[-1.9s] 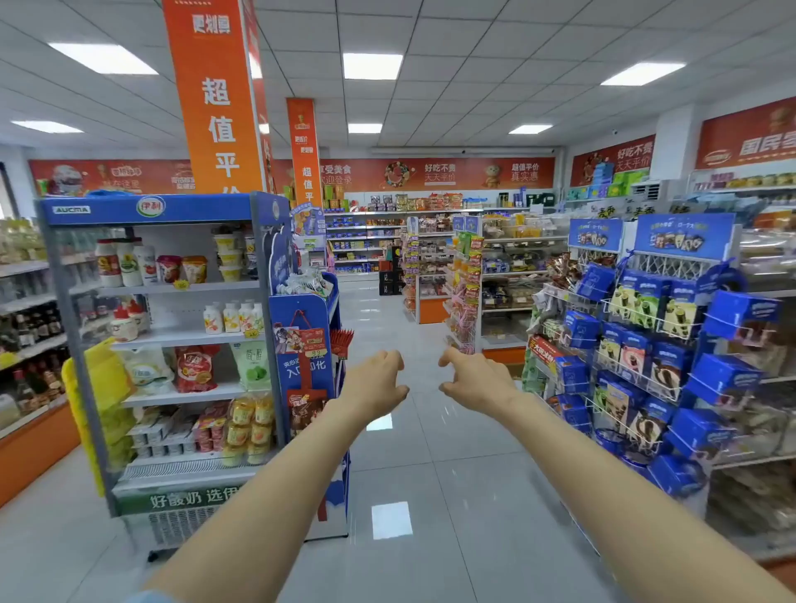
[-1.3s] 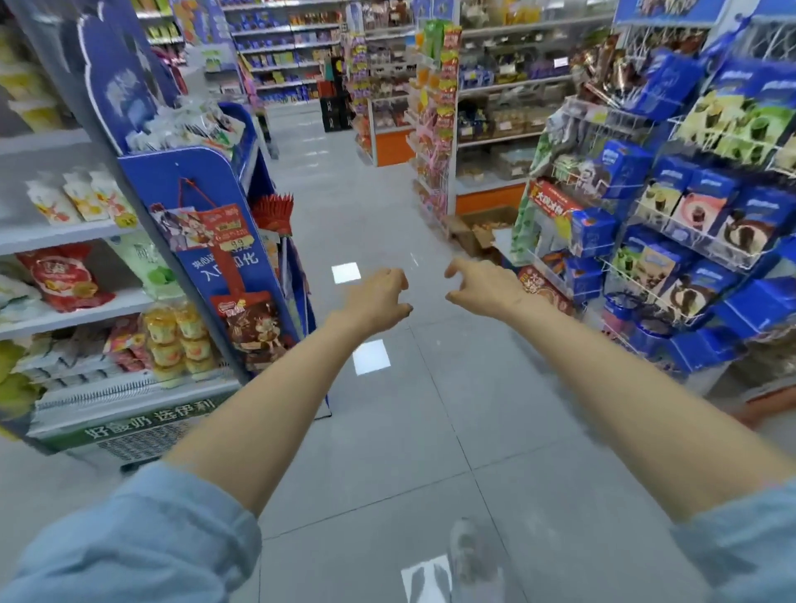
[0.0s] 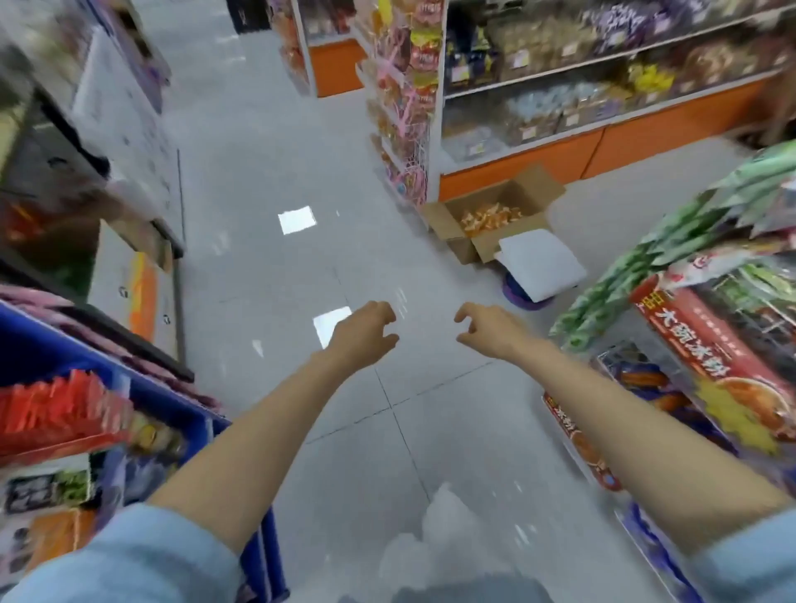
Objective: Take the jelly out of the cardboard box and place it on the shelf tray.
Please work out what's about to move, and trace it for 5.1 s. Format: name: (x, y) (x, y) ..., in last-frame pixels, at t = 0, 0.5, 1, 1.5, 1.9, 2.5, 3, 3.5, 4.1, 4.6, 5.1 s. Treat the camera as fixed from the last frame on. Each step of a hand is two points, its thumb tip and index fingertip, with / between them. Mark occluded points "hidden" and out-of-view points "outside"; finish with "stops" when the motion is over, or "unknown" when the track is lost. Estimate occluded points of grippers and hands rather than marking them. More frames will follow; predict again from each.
left hand: (395, 331)/(391, 315) (443, 200)/(439, 196) (490, 136)/(487, 136) (508, 113)/(507, 117) (509, 106)/(507, 110) (517, 113)/(512, 120) (494, 167)/(493, 170) (483, 210)/(480, 210) (484, 220)/(481, 214) (480, 209)/(476, 206) (483, 174)/(481, 177)
right hand: (456, 332)/(456, 317) (478, 208)/(477, 204) (517, 141)/(517, 143) (537, 98)/(535, 103) (529, 89)/(528, 94) unknown

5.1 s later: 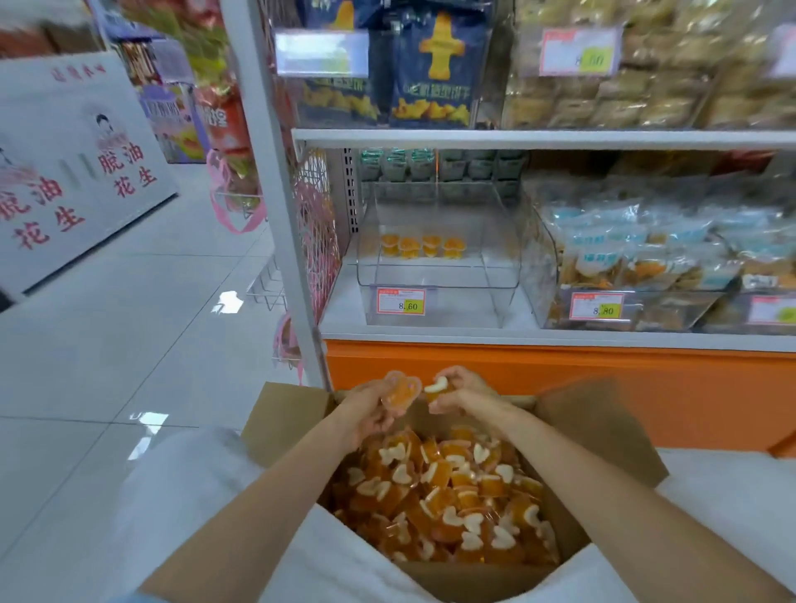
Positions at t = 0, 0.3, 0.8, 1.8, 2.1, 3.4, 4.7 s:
orange heart-shaped jelly cup: (402, 393) (423, 350) (424, 258) (416, 248) (412, 235) (412, 235) (434, 259)
orange heart-shaped jelly cup: (435, 389) (447, 343) (472, 275) (454, 284) (455, 288) (453, 228) (476, 237)
left hand: (399, 381)/(401, 384) (417, 347)/(416, 336) (418, 254)/(417, 253) (403, 265)/(398, 253) (376, 258)/(382, 249) (397, 253)/(402, 245) (451, 273)/(436, 258)
right hand: (433, 414)/(432, 386) (439, 361)/(437, 334) (456, 287)/(463, 264) (444, 296)/(452, 270) (419, 283)/(424, 252) (443, 242)/(440, 211) (473, 233)/(470, 224)

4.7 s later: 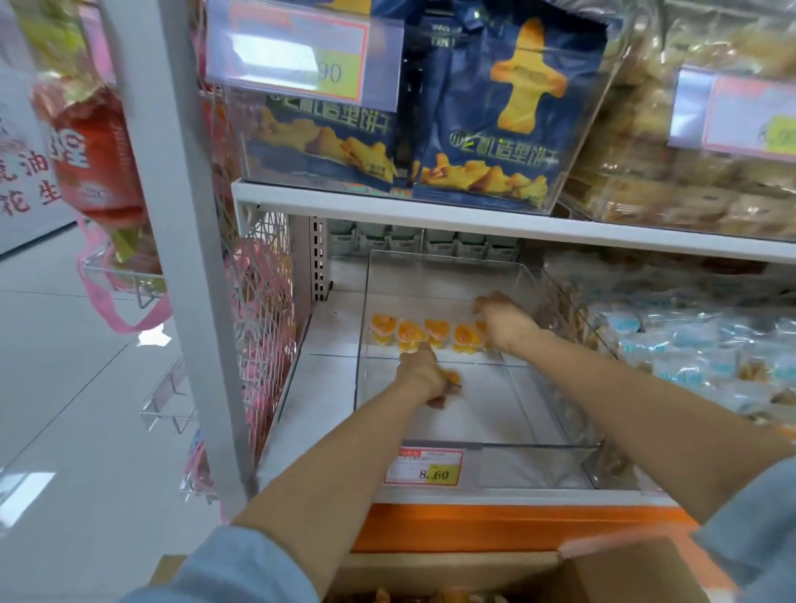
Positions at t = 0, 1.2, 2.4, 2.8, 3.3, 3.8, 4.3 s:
orange heart-shaped jelly cup: (448, 382) (382, 352) (378, 347) stops
left hand: (459, 387)/(434, 356) (359, 359)/(350, 323) outside/(404, 568) outside outside outside outside
right hand: (482, 323)/(476, 310) (374, 369)/(377, 329) (455, 590)/(436, 569) outside outside outside outside

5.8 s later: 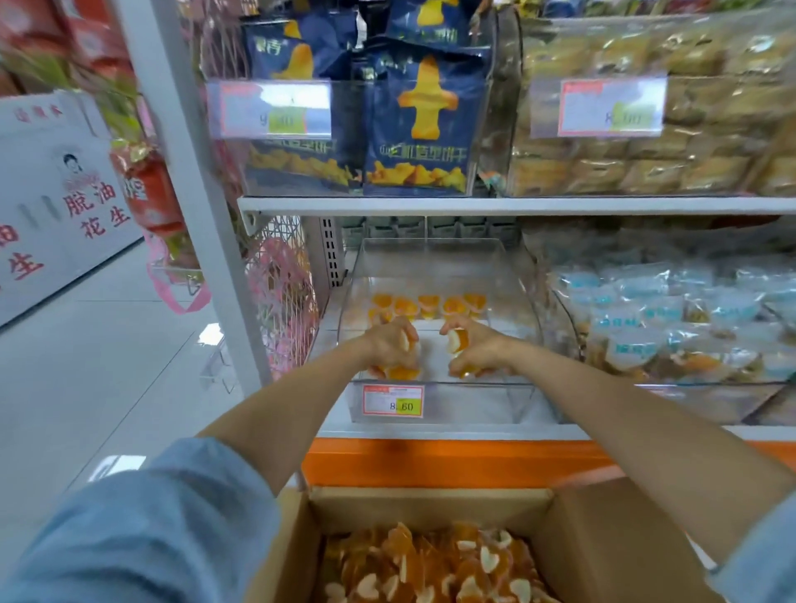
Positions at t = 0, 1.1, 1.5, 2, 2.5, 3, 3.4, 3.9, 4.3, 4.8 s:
orange heart-shaped jelly cup: (458, 341) (430, 324) (410, 337) (414, 333) (428, 332) (416, 332) (398, 329) (390, 320) stops
left hand: (419, 368)/(415, 342) (361, 346)/(363, 311) stops
right hand: (446, 370)/(439, 335) (423, 341)/(424, 322) (399, 347)/(406, 330) (423, 348)/(408, 316) (449, 328)/(434, 335) (436, 327)/(434, 323) (407, 331)/(414, 331) (401, 323)/(406, 323) (406, 320)/(412, 323) (403, 366)/(386, 355)

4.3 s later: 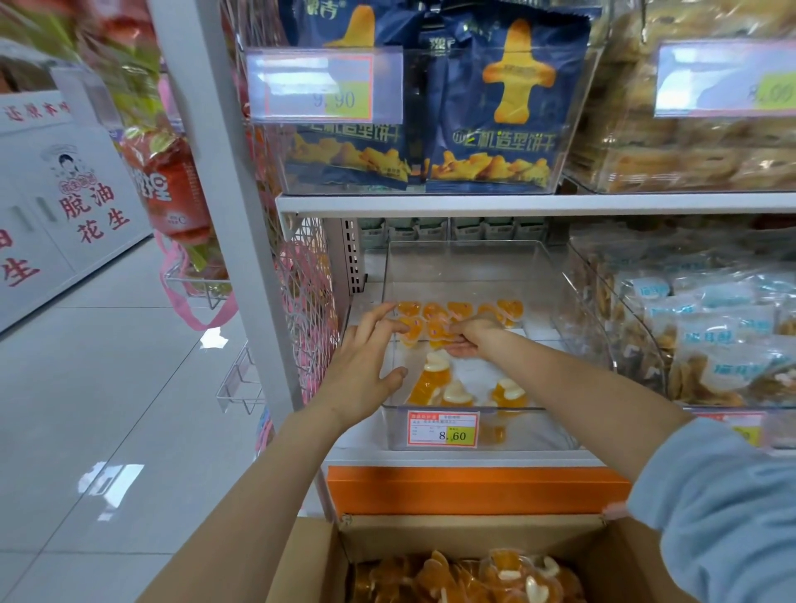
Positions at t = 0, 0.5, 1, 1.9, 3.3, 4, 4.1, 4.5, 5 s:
orange heart-shaped jelly cup: (437, 367) (439, 366) (492, 322) (467, 330) stops
orange heart-shaped jelly cup: (423, 389) (423, 389) (423, 389) (423, 389) (487, 360) (485, 358) (485, 358) (484, 362) (499, 349)
right hand: (444, 331)/(447, 334) (443, 382)/(423, 370) (476, 313)/(476, 313) (474, 331)/(485, 321) (474, 353)/(491, 359) (466, 335)/(485, 333) (459, 338)/(474, 340) (479, 365)/(487, 353) (487, 344)/(503, 345)

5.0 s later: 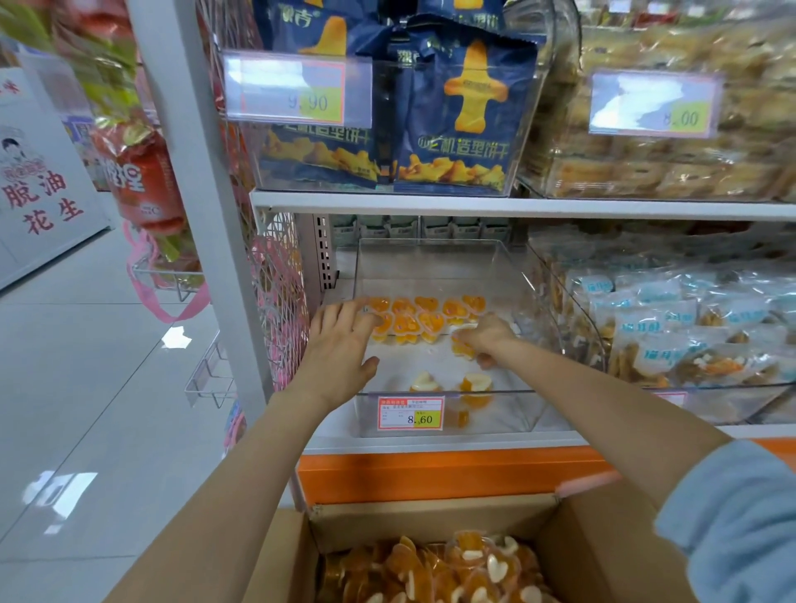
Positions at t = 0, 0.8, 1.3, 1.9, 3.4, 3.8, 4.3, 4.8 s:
orange heart-shaped jelly cup: (464, 342) (456, 329) stops
orange heart-shaped jelly cup: (475, 388) (475, 388) (476, 388) (464, 340) (470, 358) (486, 314) (479, 312) (477, 319)
orange heart-shaped jelly cup: (424, 384) (424, 384) (424, 384) (424, 384) (428, 373) (416, 350) (420, 350) (419, 341)
left hand: (374, 354)/(377, 318) (380, 354)/(383, 320) (383, 353)/(384, 318) (383, 353)/(383, 320) (422, 377)/(427, 357) (428, 343)/(420, 333) (431, 332)/(411, 333) (426, 335)/(404, 330)
right hand: (453, 337)/(468, 338) (472, 327)/(467, 326) (453, 382)/(475, 371) (461, 318)/(447, 320) (467, 379)/(472, 340) (491, 320)/(480, 296) (481, 335)/(480, 298) (480, 344)/(475, 313)

